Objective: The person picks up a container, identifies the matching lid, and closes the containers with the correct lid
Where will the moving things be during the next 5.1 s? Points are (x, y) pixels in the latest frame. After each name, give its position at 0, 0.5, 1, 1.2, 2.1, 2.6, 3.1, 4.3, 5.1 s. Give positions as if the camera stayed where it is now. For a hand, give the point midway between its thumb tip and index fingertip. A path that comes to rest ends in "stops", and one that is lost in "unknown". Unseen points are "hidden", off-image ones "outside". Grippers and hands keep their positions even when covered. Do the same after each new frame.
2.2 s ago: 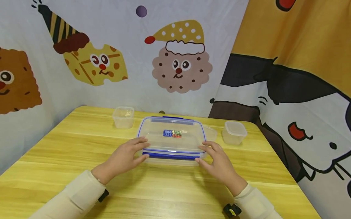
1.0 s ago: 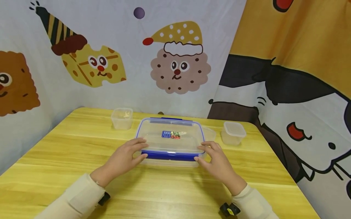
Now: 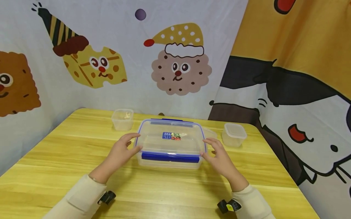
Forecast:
large clear container with blue-latched lid: (171, 142) (171, 142) (171, 142) (171, 142) (171, 142) (171, 142) (170, 140) (167, 129) (168, 125)
left hand: (141, 141) (139, 140) (138, 140) (139, 141) (138, 144) (139, 144) (137, 142) (137, 131) (138, 125)
right hand: (202, 147) (207, 145) (206, 149) (206, 149) (204, 151) (204, 151) (204, 149) (199, 135) (199, 131)

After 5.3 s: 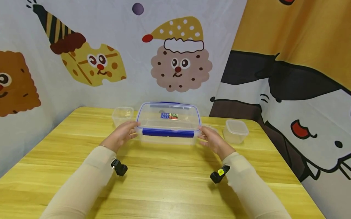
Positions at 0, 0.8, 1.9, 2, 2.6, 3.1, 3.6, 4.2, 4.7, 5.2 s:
left hand: (139, 123) (142, 121) (141, 120) (141, 120) (142, 121) (139, 120) (131, 119) (119, 116) (113, 114) (108, 114)
right hand: (200, 127) (198, 125) (198, 125) (199, 125) (199, 124) (203, 123) (208, 121) (208, 116) (197, 110) (182, 107)

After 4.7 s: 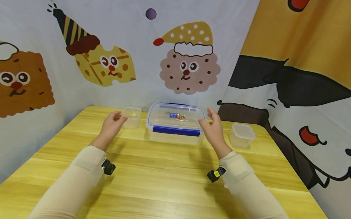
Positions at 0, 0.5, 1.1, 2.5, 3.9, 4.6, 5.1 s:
small clear square container: (132, 117) (132, 117) (132, 117) (132, 117) (129, 119) (127, 121) (124, 122)
left hand: (123, 114) (118, 113) (116, 112) unknown
right hand: (205, 113) (191, 108) (172, 106) (141, 109) (134, 122) (134, 124) (133, 125)

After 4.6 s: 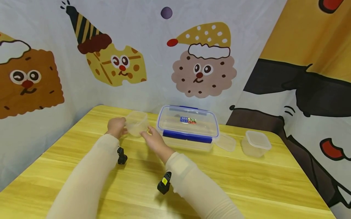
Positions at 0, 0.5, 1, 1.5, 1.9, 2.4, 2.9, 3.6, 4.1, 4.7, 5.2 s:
small clear square container: (136, 123) (133, 125) (134, 124) (139, 121) (148, 120) (159, 124) (174, 130) (187, 143) (192, 153) (193, 161) (195, 165)
left hand: (122, 120) (120, 121) (122, 120) (125, 119) (134, 121) (148, 126) (162, 132) (176, 147) (181, 155) (183, 161) (186, 165)
right hand: (145, 128) (143, 129) (144, 126) (149, 124) (159, 123) (172, 125) (187, 131) (200, 146) (205, 154) (206, 162) (208, 163)

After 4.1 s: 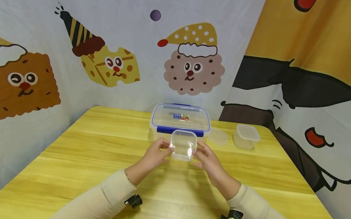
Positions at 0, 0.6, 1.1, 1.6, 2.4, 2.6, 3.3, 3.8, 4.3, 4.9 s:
small clear square container: (183, 145) (185, 154) (187, 158) stops
left hand: (173, 148) (175, 154) (178, 157) stops
right hand: (196, 146) (198, 154) (199, 155) (200, 158) (200, 160) (201, 159) (214, 145) (220, 136) (220, 131) (220, 132)

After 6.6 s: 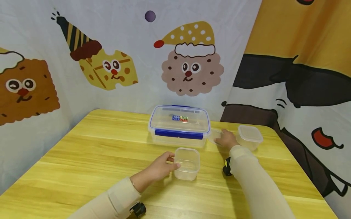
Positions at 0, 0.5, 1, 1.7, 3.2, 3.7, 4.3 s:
small clear square lid: (217, 137) (218, 139) (217, 140) (218, 142) (223, 146) (221, 148) (215, 149)
left hand: (179, 161) (179, 161) (178, 161) (179, 161) (179, 160) (179, 160) (175, 155)
right hand: (220, 135) (220, 135) (220, 136) (223, 139) (227, 140) (225, 143) (218, 146)

